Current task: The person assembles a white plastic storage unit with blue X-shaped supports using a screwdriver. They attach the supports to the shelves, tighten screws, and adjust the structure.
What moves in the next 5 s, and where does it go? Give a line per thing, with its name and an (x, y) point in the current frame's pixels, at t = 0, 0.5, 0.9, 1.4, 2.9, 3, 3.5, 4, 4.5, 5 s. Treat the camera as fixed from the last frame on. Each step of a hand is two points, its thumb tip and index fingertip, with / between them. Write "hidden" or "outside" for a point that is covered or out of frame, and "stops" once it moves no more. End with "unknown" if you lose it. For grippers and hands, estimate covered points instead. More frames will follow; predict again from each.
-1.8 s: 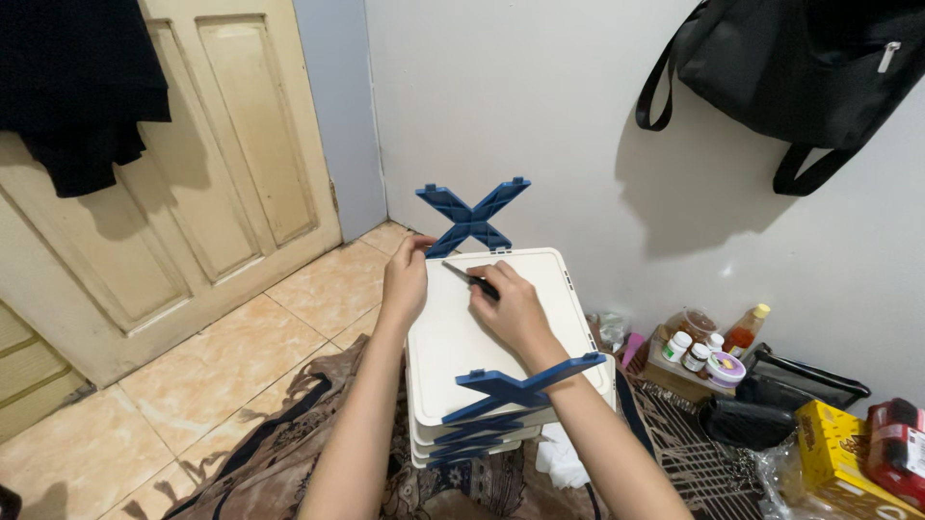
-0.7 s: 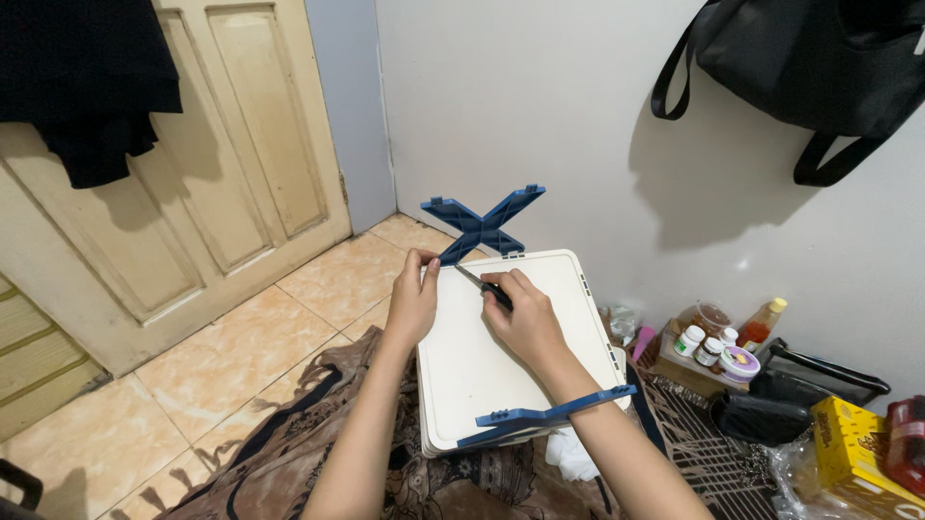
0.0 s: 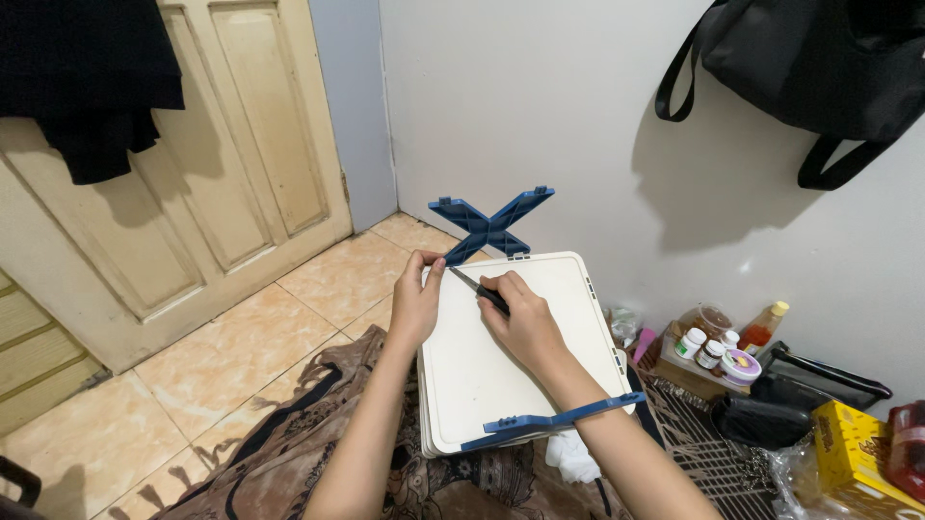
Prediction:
black-handled screwdriver: (481, 290) (471, 290) (461, 284) (458, 275) (458, 292) (458, 291) (463, 293) (468, 288) (465, 288) (461, 286)
left hand: (441, 258)/(441, 262) (442, 260)/(443, 263) (442, 261)/(442, 264) (444, 263)/(443, 266) (455, 309)/(426, 277) (456, 309)/(427, 278) (459, 308)/(425, 272) (464, 314)/(420, 274) stops
right hand: (481, 300)/(486, 284) (473, 303)/(476, 290) (458, 317)/(448, 295) (475, 306)/(469, 293) (467, 320)/(467, 294) (465, 318)/(466, 293) (466, 309)/(471, 289) (475, 303)/(484, 280) (482, 311)/(478, 279) (479, 309)/(474, 277)

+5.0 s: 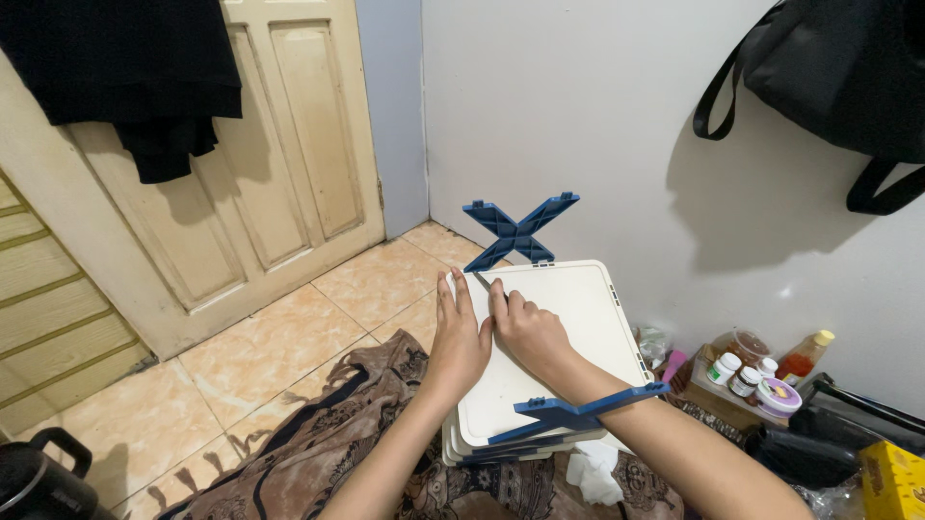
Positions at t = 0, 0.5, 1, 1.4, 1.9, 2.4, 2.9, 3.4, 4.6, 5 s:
left hand: (490, 318)/(452, 271) (493, 316)/(449, 268) (493, 316)/(450, 269) (492, 317)/(449, 269) (494, 314)/(446, 268) (491, 315)/(445, 268) (500, 314)/(452, 265) (478, 268)/(477, 253) (478, 263)/(481, 264) (474, 259)/(478, 261)
right hand: (506, 311)/(503, 281) (500, 308)/(502, 284) (494, 299)/(499, 282) (496, 308)/(499, 281) (496, 306)/(499, 282) (493, 298)/(496, 282) (501, 297)/(503, 285) (509, 308)/(507, 281) (499, 298)/(502, 287) (503, 301)/(505, 287)

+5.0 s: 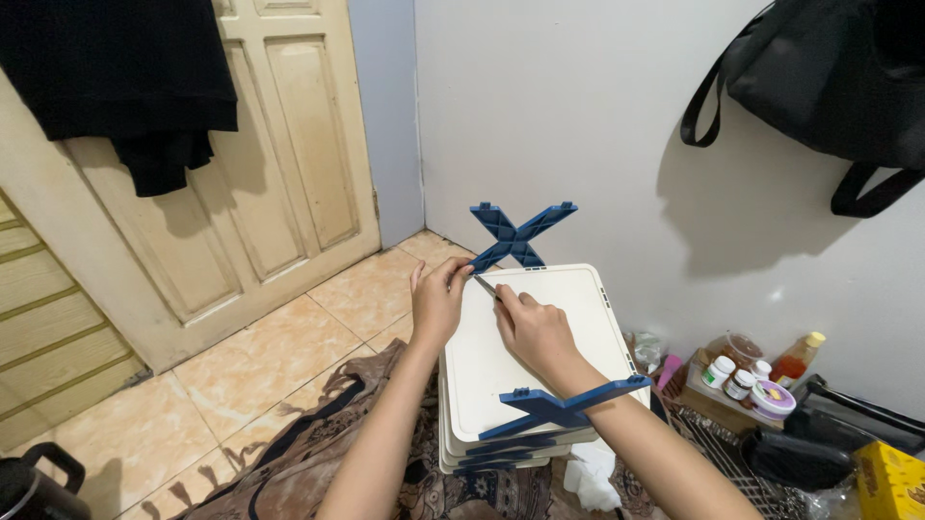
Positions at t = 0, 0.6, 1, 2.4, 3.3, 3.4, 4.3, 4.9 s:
black-handled screwdriver: (493, 293) (519, 288) (555, 292) (508, 280) (498, 281) stops
white tiered plastic shelf unit: (530, 368) (541, 370) (566, 372) (539, 366) stops
blue X-shaped support: (513, 241) (552, 240) (603, 246) (536, 231) (526, 232) stops
left hand: (468, 265)/(472, 268) (498, 260)/(499, 259) (540, 257)/(541, 257) (474, 251)/(486, 247) (482, 260)/(480, 260) stops
right hand: (497, 307)/(499, 293) (521, 306)/(530, 291) (555, 306)/(565, 292) (516, 302)/(515, 276) (506, 302)/(508, 284) (503, 295)/(510, 292) (505, 288)/(510, 290) (508, 302)/(504, 277)

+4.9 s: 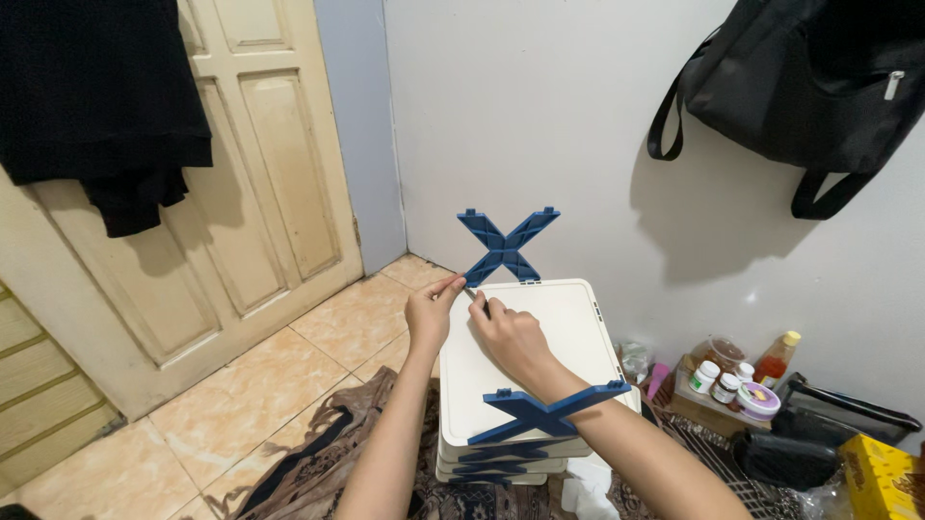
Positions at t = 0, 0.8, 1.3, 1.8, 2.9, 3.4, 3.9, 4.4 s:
black-handled screwdriver: (480, 302) (487, 295) (491, 303) (483, 294) (488, 293) (489, 290) (504, 278) (491, 292)
blue X-shaped support: (503, 250) (512, 251) (513, 251) (510, 247) (519, 248) (530, 249) (509, 255) (509, 255)
left hand: (462, 281)/(460, 278) (468, 275)/(468, 270) (470, 277)/(467, 269) (468, 279)/(459, 283) (475, 277)/(472, 280) (479, 277)/(463, 261) (479, 274)/(469, 260) (478, 275)/(488, 275)
right hand: (490, 321)/(484, 296) (495, 318)/(496, 296) (492, 310)/(492, 295) (492, 314)/(487, 292) (500, 318)/(493, 296) (491, 302)/(497, 293) (515, 280)/(503, 281) (496, 303)/(501, 291)

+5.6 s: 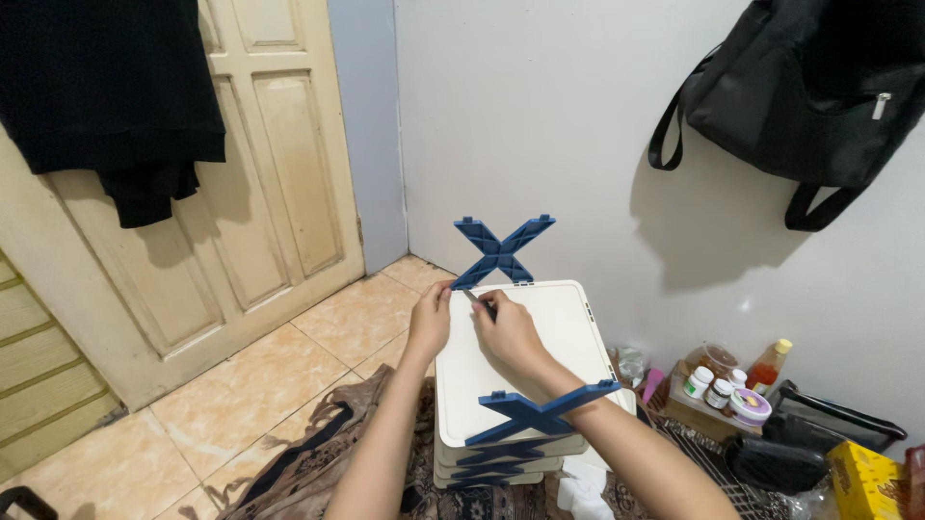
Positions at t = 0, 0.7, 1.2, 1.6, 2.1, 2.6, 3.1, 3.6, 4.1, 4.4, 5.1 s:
black-handled screwdriver: (481, 303) (475, 297) (486, 307) (487, 299) (500, 293) (505, 310) (582, 255) (561, 279) (522, 279) (484, 307) (546, 350)
white tiered plastic shelf unit: (517, 383) (520, 383) (523, 386) (504, 383) (504, 383) (513, 376) (499, 384) (455, 366) (428, 356) stops
blue X-shaped support: (499, 254) (506, 255) (508, 257) (484, 242) (484, 242) (497, 240) (459, 251) (399, 241) (382, 281) (419, 288) (469, 346)
left hand: (447, 288)/(453, 283) (453, 287)/(454, 278) (454, 288)/(458, 286) (463, 275)/(470, 264) (485, 280)/(489, 284) (498, 282)/(465, 252) (473, 269)/(474, 270) (420, 252)/(419, 257) (396, 275)/(426, 286) (377, 284)/(430, 297) (434, 338)/(464, 382)
right hand: (480, 306)/(484, 302) (481, 312)/(485, 303) (493, 311)/(495, 313) (495, 306)/(491, 296) (502, 303)/(505, 296) (516, 302)/(512, 322) (577, 262)/(577, 260) (559, 287)/(558, 284) (515, 289)/(517, 283) (485, 320)/(489, 307) (518, 381)/(532, 370)

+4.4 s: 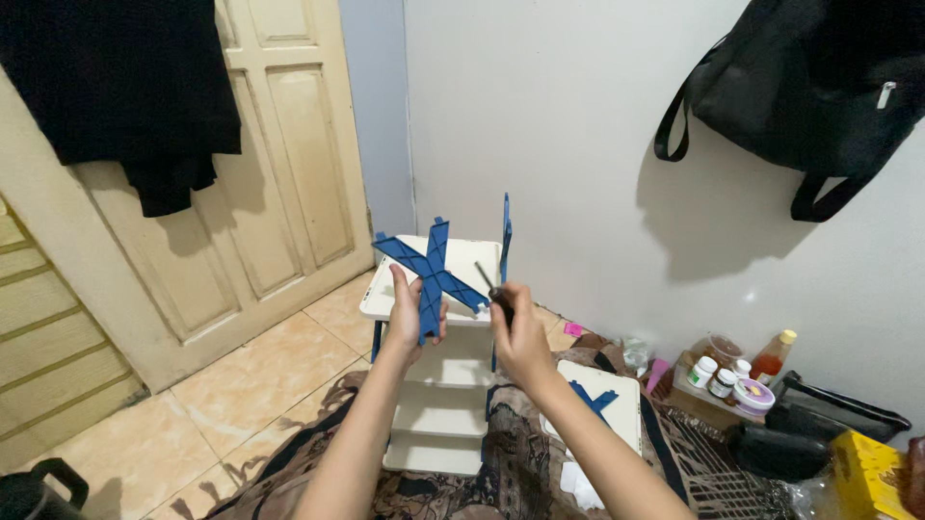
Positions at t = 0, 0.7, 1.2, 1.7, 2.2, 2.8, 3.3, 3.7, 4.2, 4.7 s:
black-handled screwdriver: (493, 292) (552, 335) (692, 391) (659, 428) (646, 431) (628, 378) (586, 338) (585, 295) (549, 301) (574, 273)
white tiered plastic shelf unit: (437, 351) (437, 351) (437, 351) (437, 351) (437, 351) (437, 351) (437, 351) (437, 351) (456, 364) (480, 390)
blue X-shaped support: (431, 274) (478, 330) (612, 363) (601, 388) (604, 422) stops
left hand: (390, 270)/(441, 284) (444, 321)/(473, 364) (574, 391)/(578, 385) (576, 401)/(577, 397) (573, 399)/(563, 392) (606, 382)/(587, 356) (579, 360)/(573, 328) (481, 313)/(481, 305) (397, 307)/(394, 306) (544, 446)/(486, 400)
right hand: (494, 304)/(497, 292) (525, 364)/(539, 354) (655, 405)/(675, 407) (633, 423)/(640, 415) (625, 431)/(638, 426) (614, 391)/(628, 388) (577, 353)/(590, 339) (557, 298)/(563, 292) (513, 309)/(534, 312) (546, 297)/(565, 291)

